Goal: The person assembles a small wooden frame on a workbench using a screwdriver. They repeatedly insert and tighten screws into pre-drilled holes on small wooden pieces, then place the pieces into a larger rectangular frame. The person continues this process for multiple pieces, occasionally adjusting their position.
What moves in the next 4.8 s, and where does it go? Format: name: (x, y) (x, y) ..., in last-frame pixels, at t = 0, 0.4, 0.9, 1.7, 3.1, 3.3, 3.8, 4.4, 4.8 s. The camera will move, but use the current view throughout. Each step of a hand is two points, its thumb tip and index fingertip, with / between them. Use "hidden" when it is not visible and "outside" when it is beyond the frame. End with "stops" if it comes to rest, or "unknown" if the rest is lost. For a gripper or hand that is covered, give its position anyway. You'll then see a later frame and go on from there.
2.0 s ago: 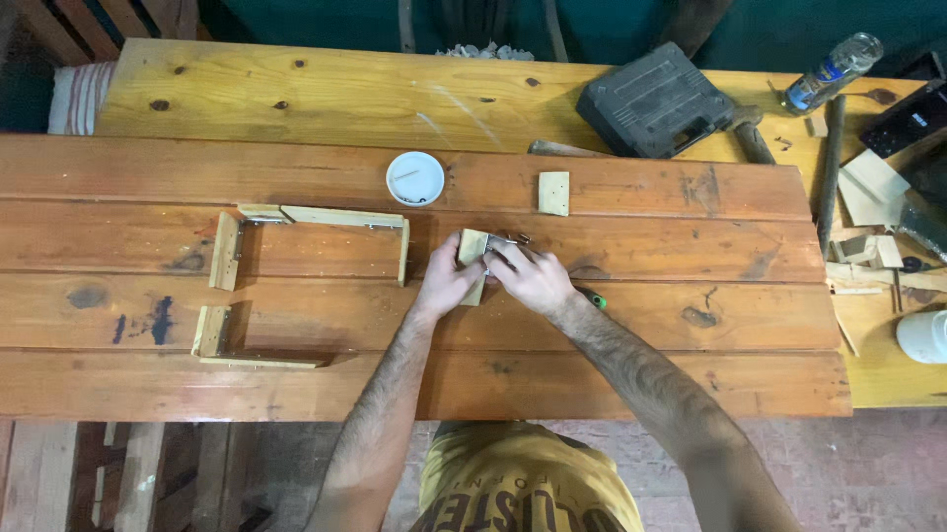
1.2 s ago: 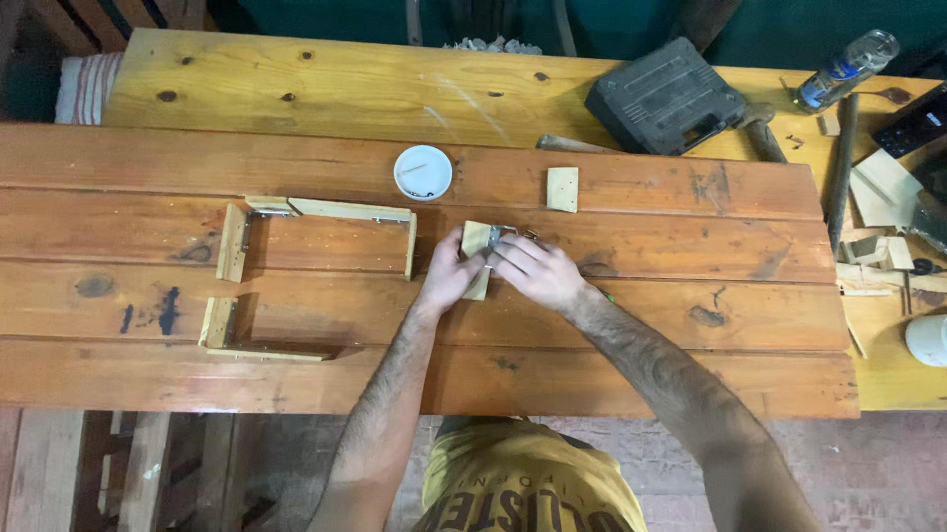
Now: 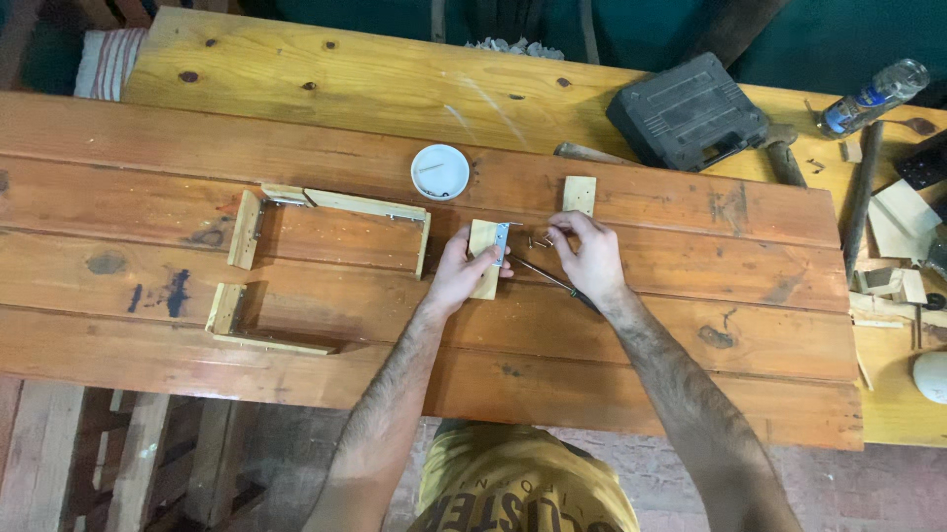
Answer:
rectangular wooden block with holes: (484, 259) (484, 261) (487, 261) (484, 255) (529, 232) (577, 211) (585, 203) (582, 201) (581, 208)
metal L-bracket: (502, 236) (503, 240) (512, 243) (514, 166) stops
right hand: (550, 230)/(549, 223) (513, 244)/(509, 224) (519, 236)/(516, 228) (522, 170)/(522, 165) (542, 241)/(545, 225) (587, 218)/(590, 205) (595, 206)/(605, 196) (593, 204)/(603, 198) (584, 230)/(581, 227)

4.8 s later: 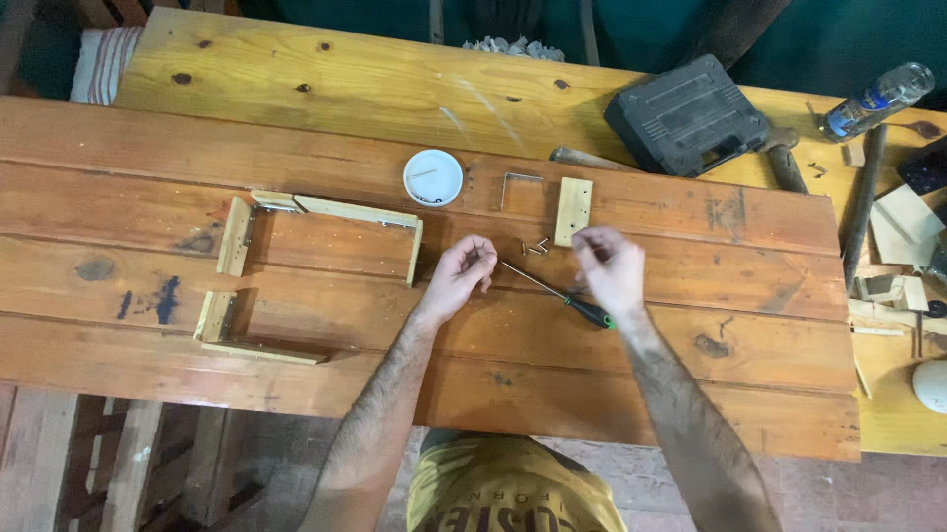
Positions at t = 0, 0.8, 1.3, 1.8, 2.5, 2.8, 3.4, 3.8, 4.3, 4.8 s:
black and green screwdriver: (565, 299) (565, 299) (565, 299) (565, 299) (565, 299) (565, 299) (581, 296) (591, 298) (578, 291) (580, 287)
L-shaped wooden corner with bracket: (231, 341) (231, 341) (243, 351) (212, 342) (425, 266) (483, 276) (464, 272) (458, 273) (450, 275) (457, 269)
left hand: (493, 258)/(495, 253) (385, 321)/(391, 323) (252, 308)/(230, 304) (235, 302)/(226, 286) (442, 265)/(447, 228) (481, 271)/(499, 240) (462, 261)/(490, 247) (462, 254)/(493, 238) (462, 255)/(486, 240) (466, 255)/(481, 233)
right hand: (577, 242)/(575, 238) (402, 318)/(399, 307) (308, 364)/(310, 334) (293, 346)/(290, 329) (446, 308)/(473, 260) (523, 321)/(546, 282) (590, 310)/(594, 302) (606, 310)/(603, 303) (595, 304)/(590, 297) (599, 299)/(603, 290)

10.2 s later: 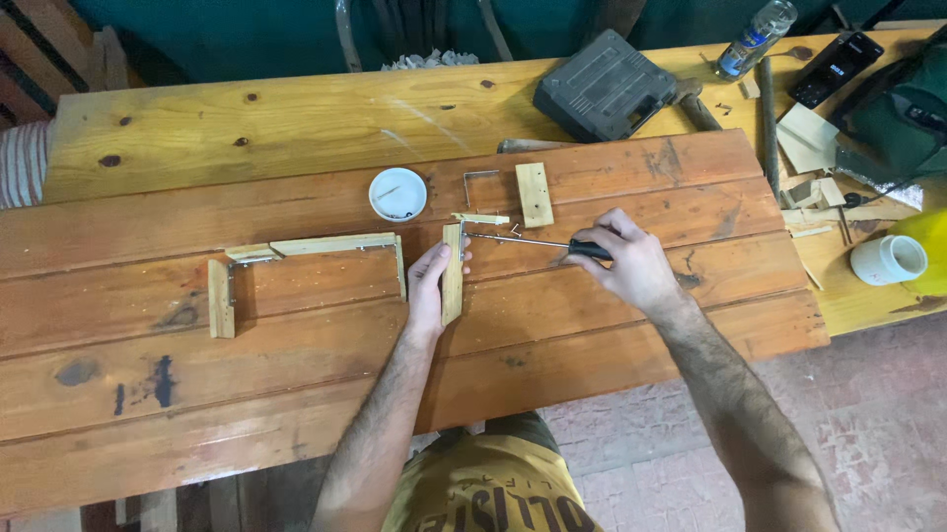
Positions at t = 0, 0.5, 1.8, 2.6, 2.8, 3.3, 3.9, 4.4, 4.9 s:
black and green screwdriver: (559, 245) (561, 244) (554, 248) (556, 247) (558, 248) (561, 248) (533, 265) (558, 270) (558, 270)
right hand: (575, 258)/(578, 241) (576, 256)/(581, 240) (568, 262)/(570, 245) (569, 258)/(577, 249) (571, 259)/(575, 245) (567, 259)/(575, 245) (537, 278)/(545, 261) (473, 245)/(474, 236) (480, 246)/(472, 243)

